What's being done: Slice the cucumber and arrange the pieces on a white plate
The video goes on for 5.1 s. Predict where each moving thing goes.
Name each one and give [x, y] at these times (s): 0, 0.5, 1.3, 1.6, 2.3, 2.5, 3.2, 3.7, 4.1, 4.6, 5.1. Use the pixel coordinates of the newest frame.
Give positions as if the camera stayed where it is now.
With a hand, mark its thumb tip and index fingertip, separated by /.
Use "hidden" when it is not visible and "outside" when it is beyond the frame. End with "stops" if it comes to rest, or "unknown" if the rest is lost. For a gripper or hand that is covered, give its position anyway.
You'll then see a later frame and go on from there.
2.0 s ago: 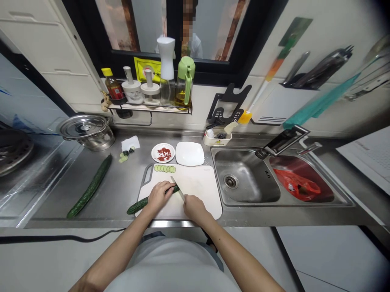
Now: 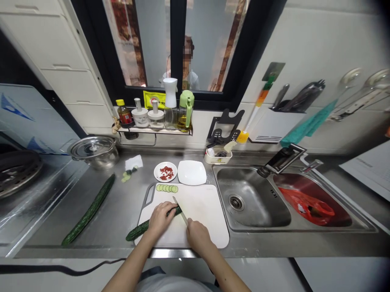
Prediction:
kitchen knife with black handle: [185, 218] [185, 218] [183, 214] [186, 220] [183, 215] [186, 218] [198, 210] [198, 213] [202, 216] [209, 216] [208, 217]
thin round cucumber slice: hidden hidden hidden hidden hidden hidden hidden [182, 202] [184, 208] [176, 195] [178, 190]
left hand: [174, 209]/[178, 207] [175, 209]/[179, 207] [175, 209]/[178, 207] [175, 209]/[178, 206] [174, 208]/[178, 206] [174, 208]/[178, 207] [173, 208]/[175, 205] [174, 203]/[174, 198] [183, 206]/[184, 204] [172, 194]/[175, 193] [174, 188]/[176, 185]
right hand: [192, 226]/[189, 225] [193, 227]/[189, 225] [190, 220]/[186, 218] [195, 228]/[190, 226] [191, 221]/[187, 220] [194, 226]/[190, 224] [204, 215]/[200, 211] [206, 219]/[201, 207] [209, 222]/[204, 209] [216, 225]/[215, 216] [214, 226]/[213, 218]

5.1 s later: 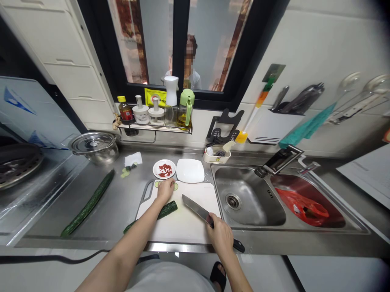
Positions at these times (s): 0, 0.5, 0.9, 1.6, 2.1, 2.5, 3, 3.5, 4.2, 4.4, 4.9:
kitchen knife with black handle: [204, 214] [203, 214] [191, 208] [184, 212] [184, 214] [185, 218] [187, 221] [183, 217] [182, 216] [181, 214] [184, 218]
left hand: [172, 185]/[175, 182] [171, 185]/[172, 185] [170, 201]/[171, 200] [172, 207]/[175, 204] stops
right hand: [210, 222]/[209, 215] [207, 218]/[206, 215] [194, 215]/[193, 217] [188, 217]/[187, 220] [189, 221]/[188, 222] [192, 227]/[190, 228] [193, 232]/[192, 232] [189, 225]/[188, 224] [188, 223]/[187, 224] [187, 220]/[185, 220] [190, 227]/[188, 227]

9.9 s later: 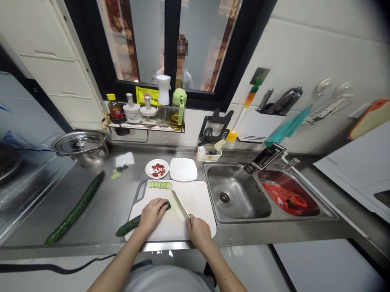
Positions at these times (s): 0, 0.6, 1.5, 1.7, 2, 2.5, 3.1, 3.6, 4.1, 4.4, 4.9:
kitchen knife with black handle: [185, 212] [192, 208] [196, 214] [198, 213] [200, 213] [197, 211] [191, 202] [188, 197] [186, 200] [190, 200] [191, 200]
shorter cucumber with cut end: [143, 219] [142, 218] [142, 218] [142, 218] [142, 218] [142, 218] [144, 216] [133, 207] [114, 204] stops
thin round cucumber slice: hidden [180, 196] [181, 200] [174, 190] [171, 188] stops
left hand: [166, 205]/[168, 202] [165, 200]/[166, 195] [177, 197]/[179, 197] [171, 190]/[172, 189] [168, 186]/[170, 185] [167, 184]/[168, 183] [150, 220]/[154, 207] [139, 207]/[138, 197] [121, 200]/[117, 193] [119, 200]/[116, 193] [124, 196]/[113, 188]
right hand: [190, 218]/[188, 219] [196, 218]/[196, 206] [199, 223]/[198, 209] [203, 223]/[202, 211] [204, 222]/[204, 211] [202, 218]/[201, 209] [193, 206]/[193, 204] [191, 202]/[191, 200] [191, 205]/[191, 203] [193, 204]/[193, 202] [194, 205]/[193, 204]

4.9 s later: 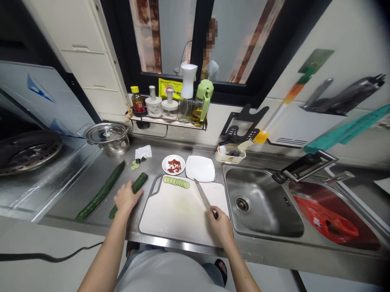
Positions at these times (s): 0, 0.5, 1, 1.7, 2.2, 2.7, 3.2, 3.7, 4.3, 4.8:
kitchen knife with black handle: [207, 204] [213, 206] [212, 207] [199, 218] [197, 221] [198, 221] [196, 221] [194, 219] [193, 219] [196, 222]
thin round cucumber slice: [186, 185] [186, 185] [187, 186] [179, 201] stops
left hand: [141, 188]/[132, 180] [184, 188]/[184, 183] [183, 186]/[185, 185] [174, 199]/[176, 196] [174, 196]/[172, 195] stops
right hand: [210, 210]/[209, 208] [216, 213]/[213, 217] [215, 213]/[213, 217] [206, 224]/[205, 229] [204, 227]/[204, 230] [205, 226]/[205, 230] [205, 229]/[202, 229] [204, 228]/[200, 227] [204, 228]/[200, 226] [206, 231]/[202, 230]

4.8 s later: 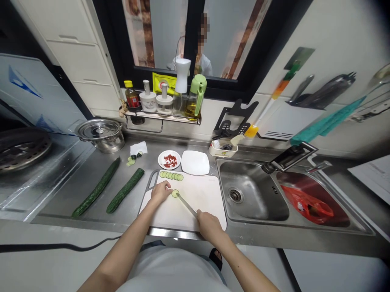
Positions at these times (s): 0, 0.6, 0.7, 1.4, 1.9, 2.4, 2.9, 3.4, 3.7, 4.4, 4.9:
kitchen knife with black handle: [193, 212] [189, 207] [189, 206] [191, 205] [194, 207] [202, 208] [205, 205] stops
thin round cucumber slice: [175, 193] [175, 193] [175, 193] [175, 193] [175, 193] [175, 193] [176, 193] [171, 188] [166, 184] [162, 183] hidden
left hand: [171, 190]/[169, 188] [172, 190]/[169, 188] [172, 190]/[169, 188] [171, 190]/[169, 188] [171, 190]/[169, 188] [171, 191]/[171, 189] [173, 191]/[173, 191] [167, 185]/[169, 184] [161, 181]/[163, 180] [158, 180]/[160, 179] [165, 180]/[166, 179]
right hand: [203, 218]/[198, 218] [199, 214]/[195, 213] [199, 214]/[195, 213] [199, 210]/[197, 210] [205, 213]/[201, 213] [207, 214]/[206, 216] [209, 211]/[209, 213] stops

